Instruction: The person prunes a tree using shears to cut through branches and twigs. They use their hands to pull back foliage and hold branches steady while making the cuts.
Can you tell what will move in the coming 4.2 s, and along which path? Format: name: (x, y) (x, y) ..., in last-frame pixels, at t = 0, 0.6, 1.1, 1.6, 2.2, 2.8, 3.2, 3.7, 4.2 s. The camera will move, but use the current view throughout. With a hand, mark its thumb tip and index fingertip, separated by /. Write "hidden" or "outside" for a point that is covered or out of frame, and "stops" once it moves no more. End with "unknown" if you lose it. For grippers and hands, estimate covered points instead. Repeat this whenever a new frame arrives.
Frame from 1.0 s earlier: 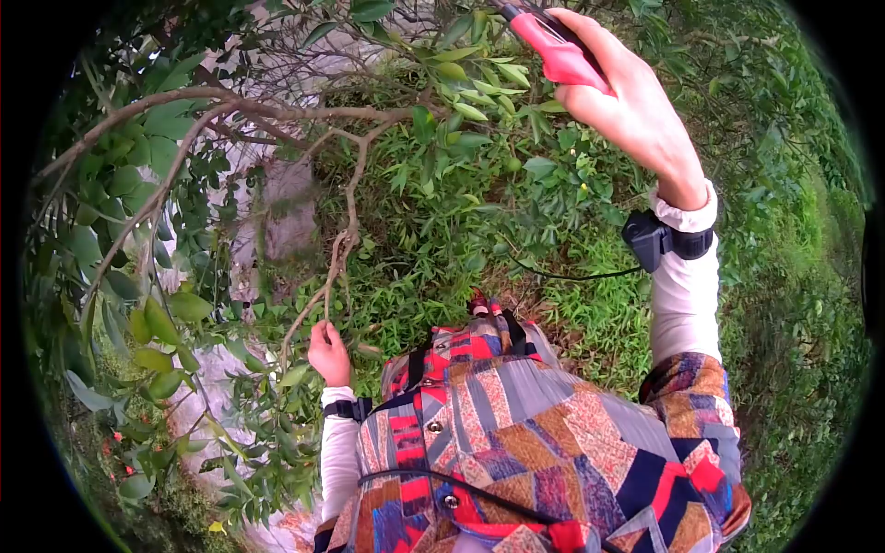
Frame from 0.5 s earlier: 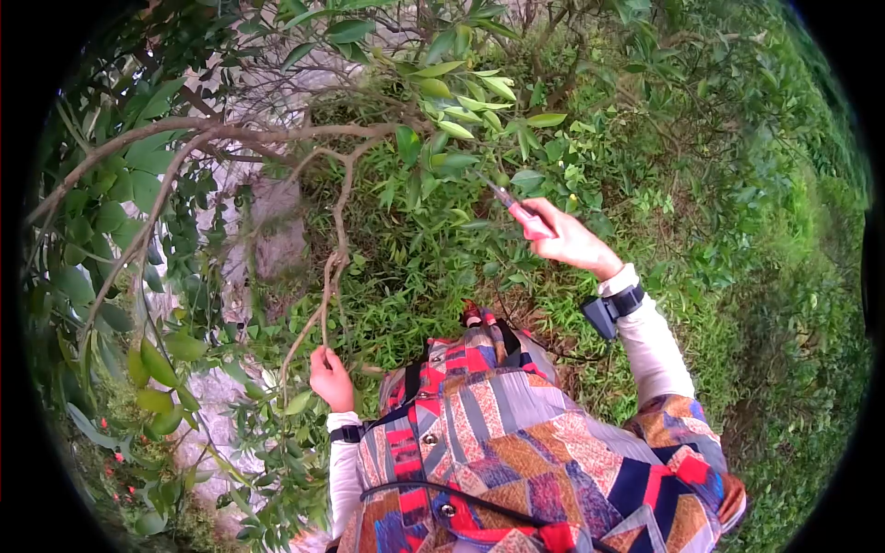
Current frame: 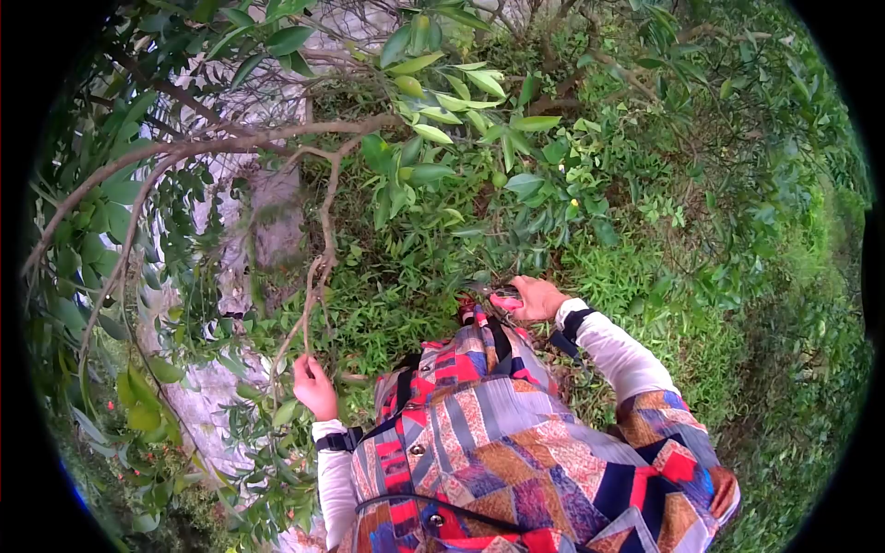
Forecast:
red and black pruning shears: (501, 294) (489, 278) (477, 277) (470, 309) (390, 277) (73, 230) (70, 241) (80, 243) (78, 237)
right hand: (514, 309)/(515, 281) (499, 291)/(502, 269) (486, 290)/(488, 269) (487, 327)/(480, 298) (404, 303)/(398, 269) (91, 265)/(86, 196) (87, 272)/(85, 207) (99, 263)/(92, 215) (97, 262)/(95, 211)

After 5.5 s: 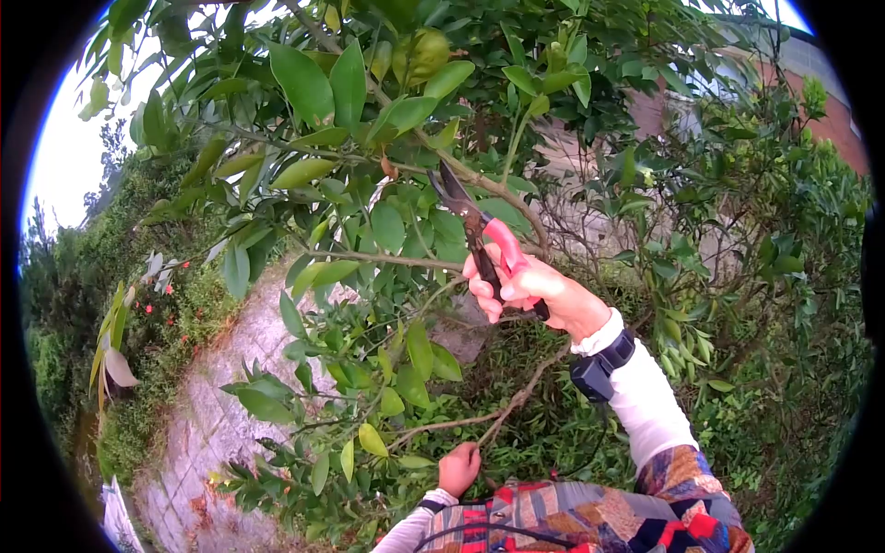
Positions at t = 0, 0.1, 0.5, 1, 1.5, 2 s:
red and black pruning shears: (484, 232) (482, 226) (481, 217) (481, 206) stops
right hand: (505, 289)/(469, 269) (505, 282)/(465, 267) (514, 255)/(460, 258) (509, 235)/(470, 246) (501, 239)/(482, 246) (499, 236)/(479, 252)

